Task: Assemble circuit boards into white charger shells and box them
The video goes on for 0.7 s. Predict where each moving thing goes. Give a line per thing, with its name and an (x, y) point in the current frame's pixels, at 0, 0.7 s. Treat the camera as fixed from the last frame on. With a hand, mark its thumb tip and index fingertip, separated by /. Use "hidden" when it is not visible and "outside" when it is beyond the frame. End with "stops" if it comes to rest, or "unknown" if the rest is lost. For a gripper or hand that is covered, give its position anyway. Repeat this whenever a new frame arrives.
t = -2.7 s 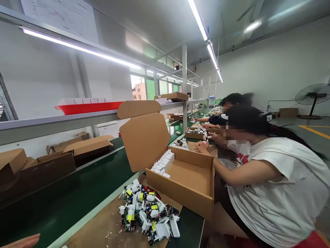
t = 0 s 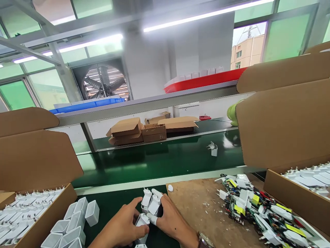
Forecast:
white plug charger: (154, 205) (151, 211)
white plug charger: (142, 225) (136, 206)
left hand: (146, 232)/(142, 200) (139, 199)/(137, 189)
right hand: (150, 215)/(151, 192) (147, 223)/(145, 201)

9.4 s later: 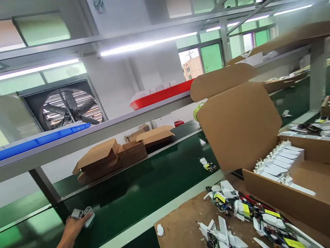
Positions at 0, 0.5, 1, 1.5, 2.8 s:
white plug charger: (110, 226) (135, 234) outside outside (134, 238)

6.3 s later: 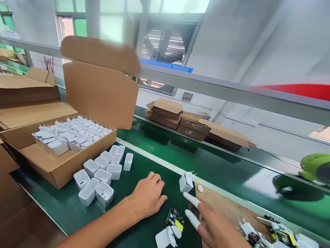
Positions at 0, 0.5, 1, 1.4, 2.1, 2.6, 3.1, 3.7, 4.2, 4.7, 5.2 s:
circuit board with plug cap: (174, 224) (179, 217) (184, 211) (187, 205) (178, 208) (183, 206) (180, 207) (178, 209) (173, 204) stops
white charger shell: hidden (159, 195) (159, 198) (164, 201) (162, 204) (162, 204) (163, 205) (166, 208) (171, 205) (167, 207) (169, 207)
left hand: (165, 198)/(164, 190) (165, 210)/(166, 180) (159, 211)/(165, 181) (162, 207)/(172, 183) (159, 208)/(171, 185) (159, 208)/(173, 186) (159, 209)/(174, 188) (162, 210)/(176, 189) (167, 209)/(172, 186) (170, 210)/(174, 202) (169, 209)/(173, 204)

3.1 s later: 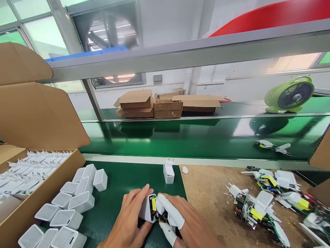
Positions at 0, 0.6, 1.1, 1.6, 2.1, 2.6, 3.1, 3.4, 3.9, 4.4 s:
circuit board with plug cap: (157, 207) (158, 209) (150, 207) (149, 208) (149, 208) (149, 207) (149, 206) hidden hidden hidden
white charger shell: (147, 208) (149, 210) (153, 205) (149, 210) (151, 208) (151, 206) (148, 208) (158, 205) (156, 204) (158, 217)
left hand: (144, 214)/(148, 186) (147, 215)/(150, 187) (149, 212)/(148, 184) (150, 213)/(152, 203) (149, 214)/(151, 206) (154, 219)/(149, 191) (143, 208)/(150, 194) (157, 233)/(147, 189) (155, 222)/(143, 185) (155, 217)/(154, 209)
right hand: (174, 223)/(156, 200) (174, 226)/(157, 199) (167, 215)/(154, 202) (168, 219)/(152, 207) (164, 211)/(159, 206) (171, 217)/(153, 203) (170, 221)/(151, 209) (161, 207)/(158, 198) (161, 203)/(158, 197) (154, 232)/(155, 192)

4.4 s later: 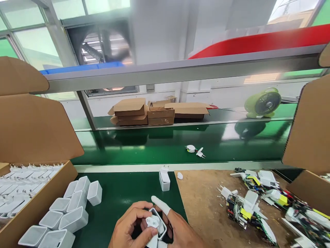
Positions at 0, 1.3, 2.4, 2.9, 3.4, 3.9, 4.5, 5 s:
white charger shell: (155, 227) (156, 183) (158, 180) stops
circuit board with plug cap: (194, 150) (194, 150) (173, 157) (144, 182) (153, 212) (151, 213) (160, 230) (165, 209)
white charger shell: (57, 240) hidden hidden hidden outside (121, 221) (137, 207) (137, 209)
left hand: (152, 227)/(151, 219) (160, 188)/(153, 168) (172, 151)/(169, 156) (154, 162)/(148, 165) outside/(74, 235) (118, 224)/(120, 229) (144, 218)/(145, 208) (146, 229)/(143, 195)
right hand: (152, 244)/(151, 201) (170, 208)/(170, 194) outside/(143, 241) (156, 229)/(156, 219) (176, 205)/(162, 192) (164, 219)/(153, 198) (163, 242)/(154, 230) (170, 215)/(164, 194)

